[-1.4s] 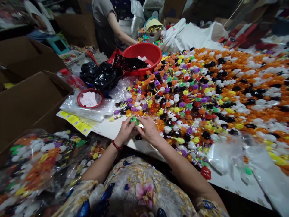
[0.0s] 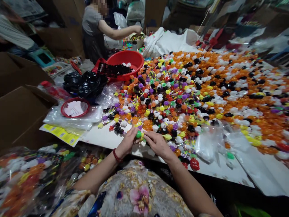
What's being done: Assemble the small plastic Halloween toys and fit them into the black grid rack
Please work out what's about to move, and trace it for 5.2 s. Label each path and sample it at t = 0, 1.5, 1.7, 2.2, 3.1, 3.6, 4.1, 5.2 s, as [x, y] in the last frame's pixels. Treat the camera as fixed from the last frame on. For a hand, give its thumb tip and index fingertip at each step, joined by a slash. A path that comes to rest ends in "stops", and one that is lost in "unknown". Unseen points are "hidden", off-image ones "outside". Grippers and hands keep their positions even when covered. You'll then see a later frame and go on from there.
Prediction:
green-headed plastic toy: [139, 134] [198, 184] [192, 164] [173, 147] [151, 137] hidden hidden hidden
yellow-headed plastic toy: [143, 136] [227, 181] [210, 165] [178, 152] [157, 146] hidden hidden hidden
left hand: [140, 128]/[139, 133] [222, 186]/[204, 180] [204, 162]/[195, 161] [178, 136]/[173, 140] [151, 129]/[147, 136] [132, 121]/[132, 121] [145, 124]/[146, 120] [152, 115]/[147, 114]
right hand: [143, 135]/[140, 140] [242, 189]/[223, 165] [215, 173]/[208, 158] [182, 157]/[178, 149] [160, 140]/[158, 136] [164, 121]/[163, 121] [161, 122]/[158, 120] [215, 115]/[211, 113]

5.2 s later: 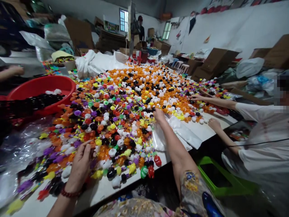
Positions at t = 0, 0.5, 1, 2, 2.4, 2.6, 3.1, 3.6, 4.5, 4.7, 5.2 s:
orange and white plastic toy: hidden [153, 105] [109, 147] [110, 156] [109, 156] [110, 156] hidden hidden hidden hidden hidden
left hand: [94, 143]/[93, 142] [110, 143]/[110, 141] [103, 144]/[108, 142] [104, 162]/[105, 159] [109, 160]/[109, 164] [110, 157]/[108, 166] [108, 158]/[107, 164] [94, 146]/[94, 145] [116, 139]/[116, 140] [119, 140]/[119, 143] [120, 141]/[121, 145]
right hand: [154, 112]/[152, 111] [150, 107]/[151, 105] [110, 153]/[105, 140] [118, 160]/[112, 153] [116, 166]/[111, 164] [115, 166]/[113, 166] [110, 167]/[106, 167] [118, 131]/[117, 128] [137, 128]/[135, 127] [141, 117]/[141, 115] [148, 108]/[147, 105]

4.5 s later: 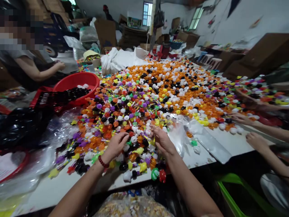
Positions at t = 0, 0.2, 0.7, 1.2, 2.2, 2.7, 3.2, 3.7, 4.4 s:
yellow and white plastic toy: hidden hidden hidden [148, 118] [135, 146] [131, 151] hidden hidden hidden
orange and black plastic toy: hidden hidden hidden hidden hidden hidden hidden [168, 105] [139, 131]
left hand: [130, 136]/[130, 137] [132, 138]/[132, 141] [133, 138]/[134, 143] [138, 128]/[138, 125] [133, 140]/[133, 145] [130, 141]/[130, 150] [116, 133]/[115, 132] [133, 136]/[132, 138] [136, 131]/[135, 132]
right hand: [151, 128]/[149, 127] [156, 118]/[157, 114] [164, 108]/[164, 105] [144, 117]/[144, 113] [139, 146]/[137, 145] [131, 152]/[130, 155] [143, 117]/[141, 114] [167, 109]/[166, 108] [138, 137]/[135, 125]

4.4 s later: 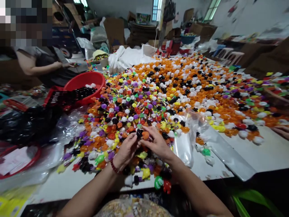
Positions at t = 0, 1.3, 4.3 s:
orange and black plastic toy: [143, 134] [135, 156] hidden
left hand: [139, 135]/[139, 135] [138, 156]/[137, 158] [119, 169]/[123, 169]
right hand: [141, 140]/[139, 128] [138, 159]/[135, 161] unknown

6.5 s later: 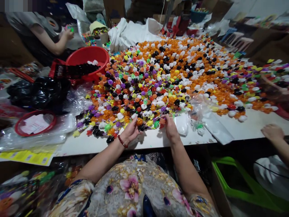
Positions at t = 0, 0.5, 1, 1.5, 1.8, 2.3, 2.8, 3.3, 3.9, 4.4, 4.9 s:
orange plastic pumpkin shell: [139, 122] [144, 128] [147, 133] [145, 139] [142, 139] [144, 131] stops
orange-headed toy stick: [163, 121] [152, 131] [153, 135] [150, 140] [147, 139] [147, 132] [150, 131] stops
black plastic toy shell: [141, 127] [141, 136] [143, 141] [142, 147] [139, 145] [127, 134] [117, 136] [104, 143] [101, 146] [96, 144] [88, 139]
left hand: [138, 113]/[143, 119] [144, 124]/[142, 128] [147, 130]/[146, 132] [148, 135]/[145, 140] [144, 132]/[141, 138] [128, 134]/[127, 133] [120, 133]/[118, 131] [101, 136]/[105, 138] [98, 139]/[99, 138] [88, 138]/[96, 139] [80, 135]/[89, 135]
right hand: [166, 113]/[159, 115] [153, 133]/[154, 131] [153, 137]/[154, 135] [148, 141]/[149, 140] [150, 139]/[149, 139] [146, 130]/[143, 125] [127, 138]/[123, 134] [116, 127]/[110, 124] [116, 113]/[115, 107] [109, 128]/[106, 128] [100, 125]/[95, 119]

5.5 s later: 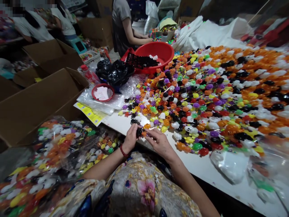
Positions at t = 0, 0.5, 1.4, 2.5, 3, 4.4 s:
black plastic toy shell: [139, 132] [145, 135] [154, 144] [148, 125] hidden hidden
white ghost toy with yellow head: hidden hidden hidden hidden [142, 115] [144, 124]
left hand: [137, 124]/[140, 129] [142, 128]/[144, 133] [154, 133]/[153, 141] [150, 133]/[152, 126] [140, 120]/[142, 114] [141, 122]/[144, 121]
right hand: [146, 136]/[142, 130] [150, 139]/[147, 140] [156, 145]/[156, 147] [152, 117]/[152, 117] [143, 113]/[141, 112] [148, 124]/[145, 121]

